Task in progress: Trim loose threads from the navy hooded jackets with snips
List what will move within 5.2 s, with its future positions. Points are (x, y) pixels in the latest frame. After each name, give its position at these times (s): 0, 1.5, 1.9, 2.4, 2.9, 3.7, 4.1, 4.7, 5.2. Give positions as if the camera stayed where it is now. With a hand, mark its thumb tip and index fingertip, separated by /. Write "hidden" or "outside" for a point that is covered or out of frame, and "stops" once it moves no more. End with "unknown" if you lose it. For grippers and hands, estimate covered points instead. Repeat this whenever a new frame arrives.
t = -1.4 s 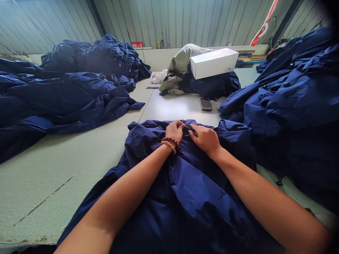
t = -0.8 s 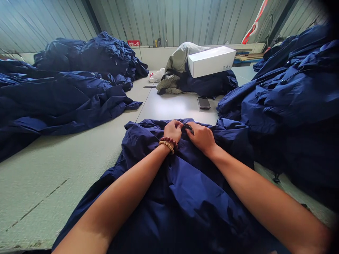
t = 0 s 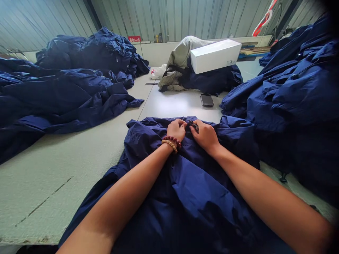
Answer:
navy hooded jacket: (186, 185) (181, 167) (184, 175) (184, 175) (184, 175) (180, 175) (177, 176) (178, 177) (177, 181)
black thread snips: (194, 127) (191, 111) (246, 189) outside outside (232, 125) (203, 153) (234, 128) (232, 145)
left hand: (185, 124)/(186, 126) (186, 109)/(186, 116) (220, 249)/(210, 249) outside outside (181, 149)/(176, 136) (183, 137)/(181, 131) (175, 135)/(172, 130) (191, 149)/(188, 144)
right hand: (191, 127)/(191, 125) (183, 107)/(186, 110) (243, 198)/(238, 200) outside outside (218, 128)/(229, 124) (190, 168)/(199, 158) (222, 129)/(230, 125) (210, 156)/(222, 151)

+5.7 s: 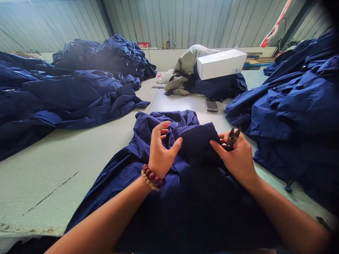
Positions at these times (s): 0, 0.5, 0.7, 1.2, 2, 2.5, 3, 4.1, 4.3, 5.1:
navy hooded jacket: (181, 182) (182, 184) (183, 184) (182, 181) (182, 185) (178, 178) (179, 192) (187, 204) (187, 203) (192, 201)
black thread snips: (231, 140) (220, 147) (218, 144) (222, 143) (225, 141) (207, 145) (223, 169) (209, 136) (209, 142) (219, 134)
left hand: (182, 139)/(174, 127) (199, 150)/(196, 147) (191, 144)/(191, 145) (184, 140)/(185, 144) (185, 155)/(193, 154) (168, 143)/(163, 129) (175, 164)/(168, 146) (177, 145)/(167, 145) (176, 142)/(173, 140) (182, 139)/(173, 141)
right hand: (211, 140)/(224, 143) (199, 156)/(204, 145) (203, 152)/(206, 145) (219, 148)/(219, 144) (212, 146)/(221, 145) (199, 148)/(201, 144) (213, 173)/(218, 170) (199, 146)/(209, 143) (204, 149)/(210, 150) (205, 137)/(214, 140)

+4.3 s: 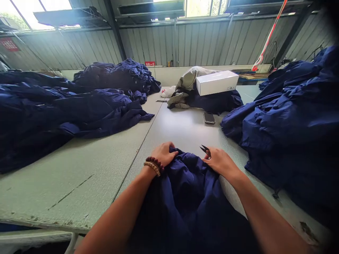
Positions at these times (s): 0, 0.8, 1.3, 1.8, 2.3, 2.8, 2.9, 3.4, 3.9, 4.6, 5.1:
navy hooded jacket: (186, 208) (191, 206) (188, 205) (191, 206) (190, 203) stops
black thread snips: (206, 151) (214, 144) (214, 141) (207, 152) (207, 148) (208, 148) (208, 148) (204, 147) (201, 150) (201, 151) (204, 151)
left hand: (177, 151)/(175, 149) (182, 148)/(175, 150) (166, 136)/(164, 128) (191, 158)/(188, 154) (196, 158)/(193, 150) (196, 155)/(193, 158) (196, 154)/(193, 158) (192, 152)/(188, 157) stops
right hand: (202, 158)/(207, 158) (202, 146)/(210, 150) (202, 150)/(209, 138) (198, 155)/(202, 153) (197, 156)/(200, 151) (196, 153)/(204, 154) (196, 152)/(204, 153) (205, 146)/(200, 151) (197, 151)/(200, 152) (197, 152)/(199, 153) (199, 150)/(202, 151)

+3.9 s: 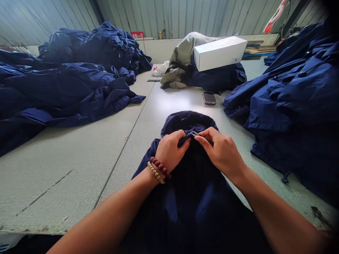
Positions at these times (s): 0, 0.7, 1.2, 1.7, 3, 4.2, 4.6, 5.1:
black thread snips: (200, 135) (200, 136) (205, 136) (204, 136) (202, 138) (203, 137) (208, 137) (206, 137)
left hand: (190, 139)/(186, 143) (190, 139)/(186, 143) (189, 139)/(185, 143) (189, 139)/(185, 143) (190, 140)/(185, 144) (190, 139)/(186, 143) (191, 141)/(189, 142) (195, 142)/(193, 143)
right hand: (196, 137)/(199, 137) (196, 139)/(198, 140) (199, 136)/(202, 137) (197, 137)/(201, 138) (197, 138)/(199, 140) (198, 136)/(200, 141) (196, 137)/(198, 130) (196, 138)/(199, 140)

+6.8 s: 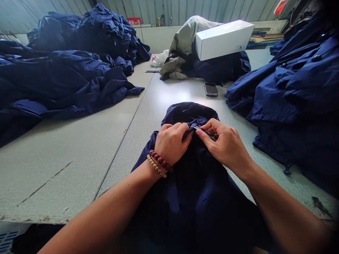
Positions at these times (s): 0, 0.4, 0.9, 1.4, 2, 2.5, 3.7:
navy hooded jacket: (188, 190) (189, 190) (188, 190) (188, 190) (187, 185) (184, 168) (200, 247)
black thread snips: (204, 131) (205, 131) (206, 132) (210, 129) (206, 130) (211, 126) (270, 225)
left hand: (192, 132)/(188, 135) (193, 131)/(188, 134) (193, 132)/(189, 134) (192, 131)/(188, 134) (182, 126)/(179, 124) (181, 107)/(177, 106) outside/(230, 253)
right hand: (197, 131)/(201, 133) (197, 132)/(202, 133) (198, 132)/(201, 133) (201, 128)/(204, 131) (196, 130)/(200, 133) (201, 126)/(204, 128) (246, 240)/(241, 214)

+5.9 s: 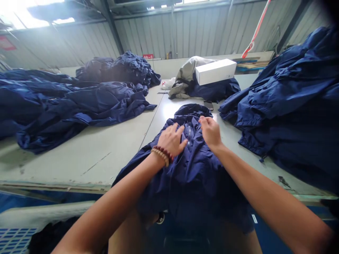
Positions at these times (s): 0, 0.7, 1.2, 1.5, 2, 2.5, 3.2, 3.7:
navy hooded jacket: (188, 168) (192, 169) (190, 166) (189, 153) (189, 144) (189, 150) (190, 156) (190, 155)
black thread snips: (202, 121) (211, 130) (206, 119) (201, 124) (201, 122) (195, 128) (200, 132) (213, 125)
left hand: (188, 143)/(187, 132) (176, 148)/(169, 137) (185, 127)/(180, 121) (185, 133)/(185, 129) (183, 131)/(184, 128) (185, 136)/(189, 137) (190, 140)/(181, 128) (187, 139)/(174, 120)
right hand: (202, 119)/(200, 126) (204, 134)/(207, 128) (201, 118)/(200, 122) (198, 121)/(195, 123) (200, 123)/(195, 119) (199, 125)/(196, 128) (193, 138)/(195, 129) (203, 122)/(211, 122)

